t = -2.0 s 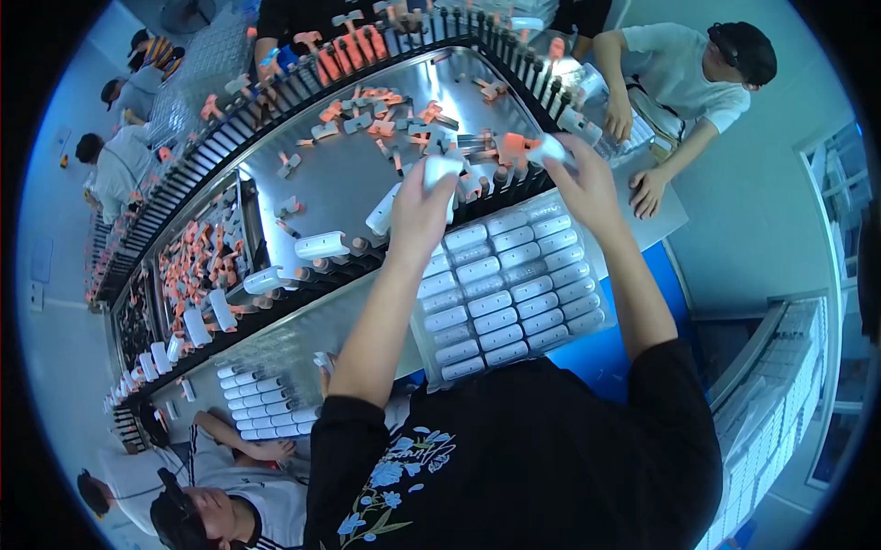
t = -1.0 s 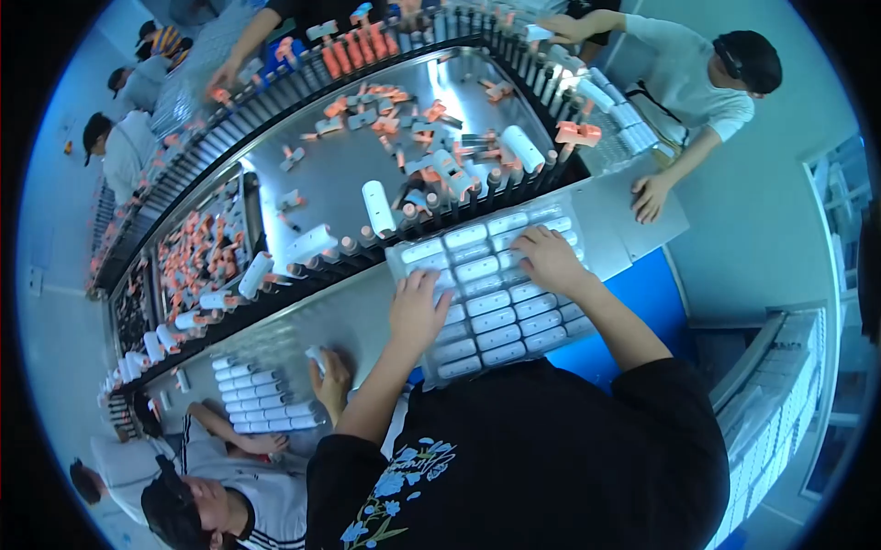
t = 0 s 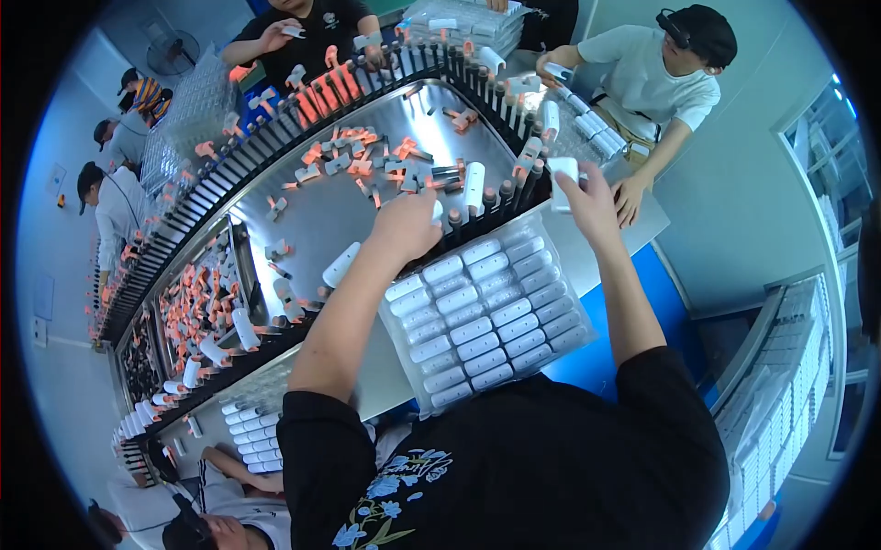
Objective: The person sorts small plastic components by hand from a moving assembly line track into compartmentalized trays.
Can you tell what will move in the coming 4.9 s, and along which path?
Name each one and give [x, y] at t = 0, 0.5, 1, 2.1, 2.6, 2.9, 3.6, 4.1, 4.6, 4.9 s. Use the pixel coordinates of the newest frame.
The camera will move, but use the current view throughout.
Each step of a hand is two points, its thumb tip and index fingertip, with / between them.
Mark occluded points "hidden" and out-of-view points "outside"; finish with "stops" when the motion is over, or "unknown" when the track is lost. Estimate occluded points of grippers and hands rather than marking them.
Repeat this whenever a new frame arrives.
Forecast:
white plastic shell: [435, 210] [353, 236] [336, 264] hidden hidden hidden hidden hidden hidden hidden
white plastic shell: [562, 180] [466, 185] [468, 183] hidden hidden hidden hidden hidden hidden hidden
white plastic shell: hidden [409, 300] [415, 295] [378, 259] [316, 271] [273, 305] hidden hidden hidden hidden
white plastic shell: hidden hidden [485, 264] [563, 243] [549, 138] [516, 135] [481, 180] hidden hidden hidden
white plastic shell: hidden hidden hidden [404, 285] [404, 285] [404, 285] [412, 281] [419, 286] [528, 149] [499, 165]
white plastic shell: hidden hidden hidden [444, 266] [444, 266] [444, 266] [444, 266] [471, 248] [588, 208] [530, 136]
left hand: [434, 231]/[426, 211] [368, 250]/[345, 234] [424, 312]/[418, 304] [366, 261]/[382, 239] [327, 279]/[308, 245] [391, 345]/[382, 323] [418, 292]/[408, 275] [419, 291]/[408, 273] [540, 160]/[521, 143] [516, 174]/[492, 162]
right hand: [556, 176]/[565, 171] [453, 203]/[455, 160] [488, 276]/[480, 260] [568, 236]/[561, 224] [544, 129]/[559, 119] [517, 143]/[520, 123] [437, 234]/[434, 201] [479, 256]/[477, 235] [585, 216]/[593, 197] [538, 145]/[535, 114]

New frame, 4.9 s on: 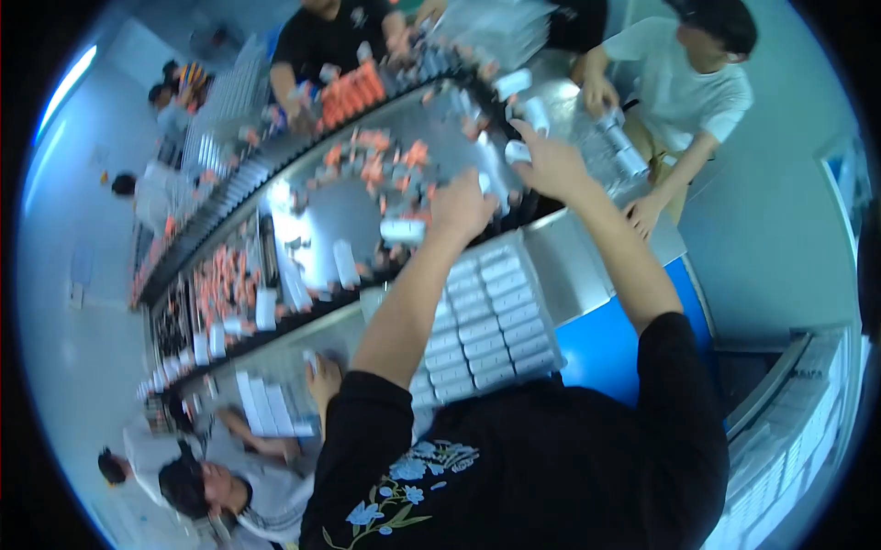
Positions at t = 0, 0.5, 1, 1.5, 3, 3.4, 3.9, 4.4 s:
white plastic shell: [483, 183] [400, 231] hidden hidden hidden hidden hidden hidden
white plastic shell: [519, 151] [466, 198] hidden hidden hidden hidden hidden hidden
white plastic shell: hidden [421, 281] [424, 292] [513, 162] hidden hidden hidden hidden
white plastic shell: hidden [491, 271] [552, 289] [584, 264] hidden hidden hidden hidden
white plastic shell: hidden hidden hidden hidden hidden [411, 348] [412, 308] [360, 237]
white plastic shell: hidden hidden hidden hidden hidden hidden [500, 273] [549, 233]
left hand: [495, 195]/[473, 181] [415, 292]/[413, 279] [426, 300]/[418, 279] [518, 176]/[502, 164] [302, 363]/[314, 357] [304, 365]/[320, 357] [425, 319]/[422, 302] [349, 244]/[343, 225]
right hand: [520, 165]/[521, 130] [502, 275]/[496, 262] [559, 283]/[556, 267] [582, 260]/[582, 244] [496, 229]/[516, 194] [554, 297]/[559, 284] [501, 288]/[496, 276] [544, 243]/[545, 220]

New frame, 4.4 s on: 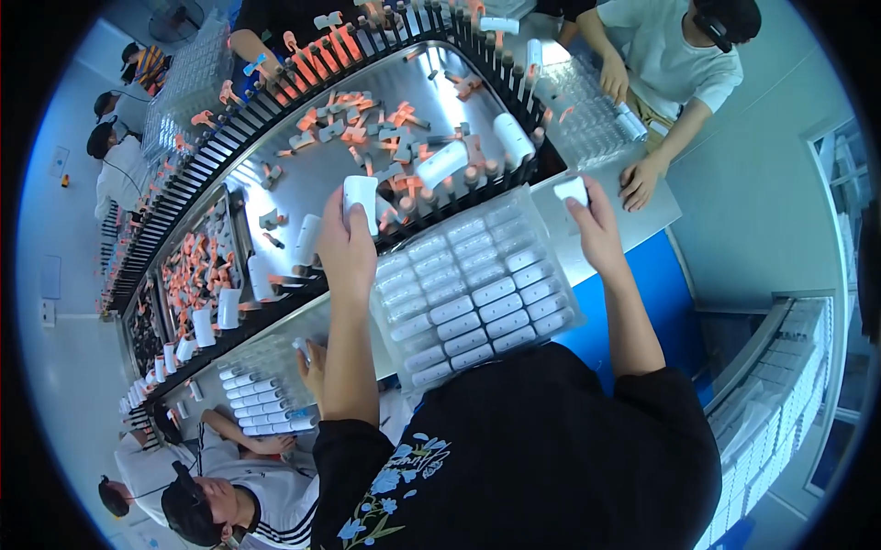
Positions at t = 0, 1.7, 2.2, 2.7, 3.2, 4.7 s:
white plastic shell: hidden [424, 319] [463, 169] [399, 202] [318, 237] hidden
white plastic shell: hidden [487, 287] [563, 231] [506, 127] [451, 157] hidden
white plastic shell: hidden hidden hidden hidden [467, 312] [367, 187]
white plastic shell: hidden hidden hidden hidden [520, 253] [578, 121]
left hand: [353, 209]/[342, 188] [424, 328]/[416, 313] [470, 188]/[472, 156] [423, 213]/[396, 188] [472, 310]/[468, 295] [382, 200]/[358, 194]
right hand: [567, 202]/[566, 180] [483, 303]/[479, 288] [564, 238]/[563, 217] [500, 138]/[512, 123] [535, 261]/[527, 248] [572, 119]/[578, 116]

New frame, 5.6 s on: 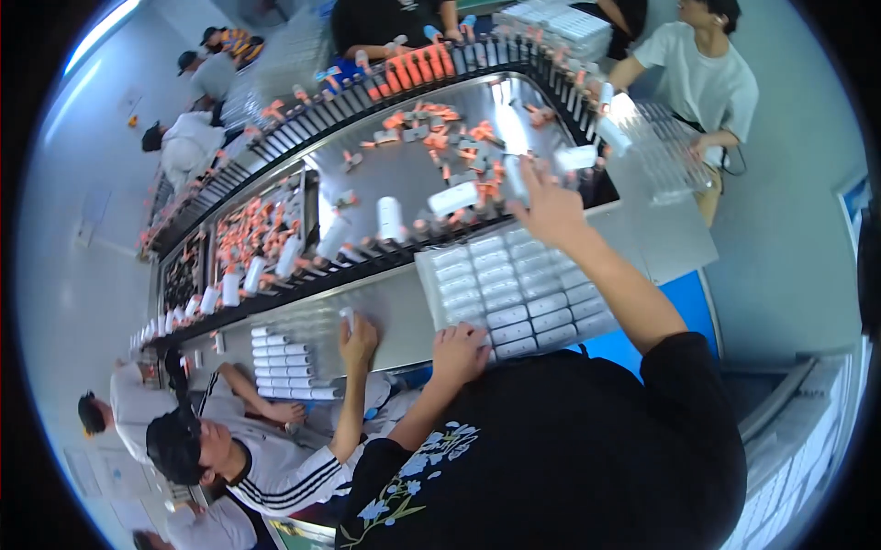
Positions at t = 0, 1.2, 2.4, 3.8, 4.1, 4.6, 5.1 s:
white plastic shell: [475, 341] [579, 146] [462, 192] hidden hidden hidden hidden
white plastic shell: hidden [631, 249] [515, 171] hidden hidden hidden hidden
white plastic shell: hidden hidden hidden [385, 221] [355, 230] [288, 258] hidden
white plastic shell: hidden hidden hidden [393, 240] [344, 245] [274, 251] [274, 251]
left hand: [486, 350]/[482, 335] [590, 141]/[583, 133] [468, 205]/[461, 183] [398, 225]/[383, 214] [367, 235]/[355, 229] [381, 308]/[371, 300] [479, 373]/[473, 356]
right hand: [519, 202]/[532, 164] [641, 240]/[635, 232] [507, 175]/[519, 159] [454, 232]/[437, 217] [406, 236]/[396, 223] [401, 305]/[389, 278] [594, 316]/[590, 304]

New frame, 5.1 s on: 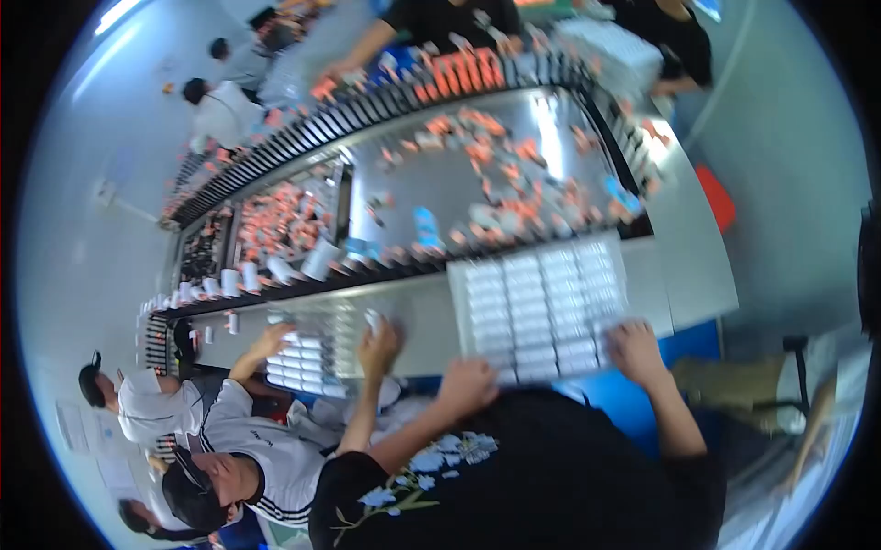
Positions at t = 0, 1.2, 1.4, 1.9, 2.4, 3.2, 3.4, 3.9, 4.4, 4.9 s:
white plastic shell: [606, 346] [612, 308] [613, 283] [488, 224] [422, 238] hidden hidden hidden hidden hidden
white plastic shell: hidden [538, 350] [538, 350] [543, 358] [529, 313] [498, 223] [465, 212] hidden hidden hidden
white plastic shell: hidden [580, 347] [580, 347] [580, 347] [577, 344] [572, 339] [559, 244] [454, 219] [450, 238] hidden
white plastic shell: hidden [540, 369] [540, 369] [540, 369] [540, 369] [540, 369] [540, 369] [540, 369] [551, 375] [480, 283]
white plastic shell: hidden [579, 364] [579, 364] [579, 364] [579, 364] [579, 364] [579, 364] [579, 364] [578, 370] [595, 319]
left hand: [498, 387]/[495, 370] [365, 246]/[353, 226] [429, 289]/[429, 272] [553, 374]/[554, 352] [546, 359]/[546, 346] [496, 235]/[501, 211] [469, 225]/[464, 203] [414, 243]/[401, 216] [547, 380]/[547, 370] [485, 293]/[488, 265]
right hand: [616, 348]/[614, 336] [620, 318]/[620, 297] [608, 289]/[616, 268] [502, 235]/[492, 215] [497, 310]/[491, 279] [587, 344]/[586, 329] [574, 256]/[576, 233] [452, 271]/[447, 233] [590, 374]/[589, 356] [599, 337]/[601, 305]

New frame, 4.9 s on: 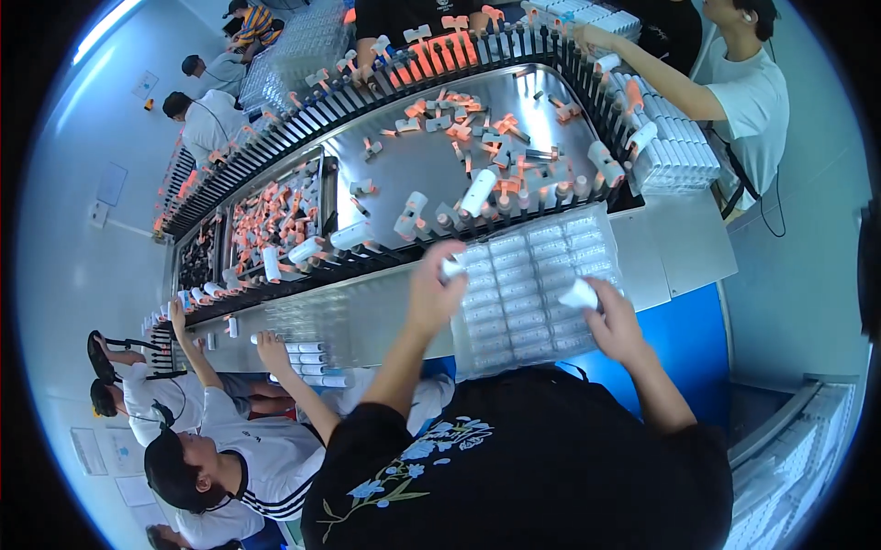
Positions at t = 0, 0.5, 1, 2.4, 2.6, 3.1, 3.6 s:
white plastic shell: [452, 268] [468, 188] [408, 209] hidden hidden hidden hidden
white plastic shell: [580, 294] [581, 222] [457, 188] hidden hidden hidden hidden
white plastic shell: hidden hidden hidden [397, 221] [384, 214] [327, 243] hidden
white plastic shell: hidden hidden hidden [597, 188] [548, 154] [492, 145] [492, 145]
left hand: [460, 278]/[459, 248] [469, 200]/[468, 167] [417, 215]/[400, 196] [402, 229]/[398, 206] [388, 222]/[380, 210] [329, 248]/[321, 237] [441, 331]/[433, 313]
right hand: [585, 313]/[584, 279] [578, 236]/[582, 207] [456, 206]/[468, 176] [617, 202]/[623, 186] [569, 164]/[585, 153] [535, 230]/[549, 196] [619, 286]/[624, 282]

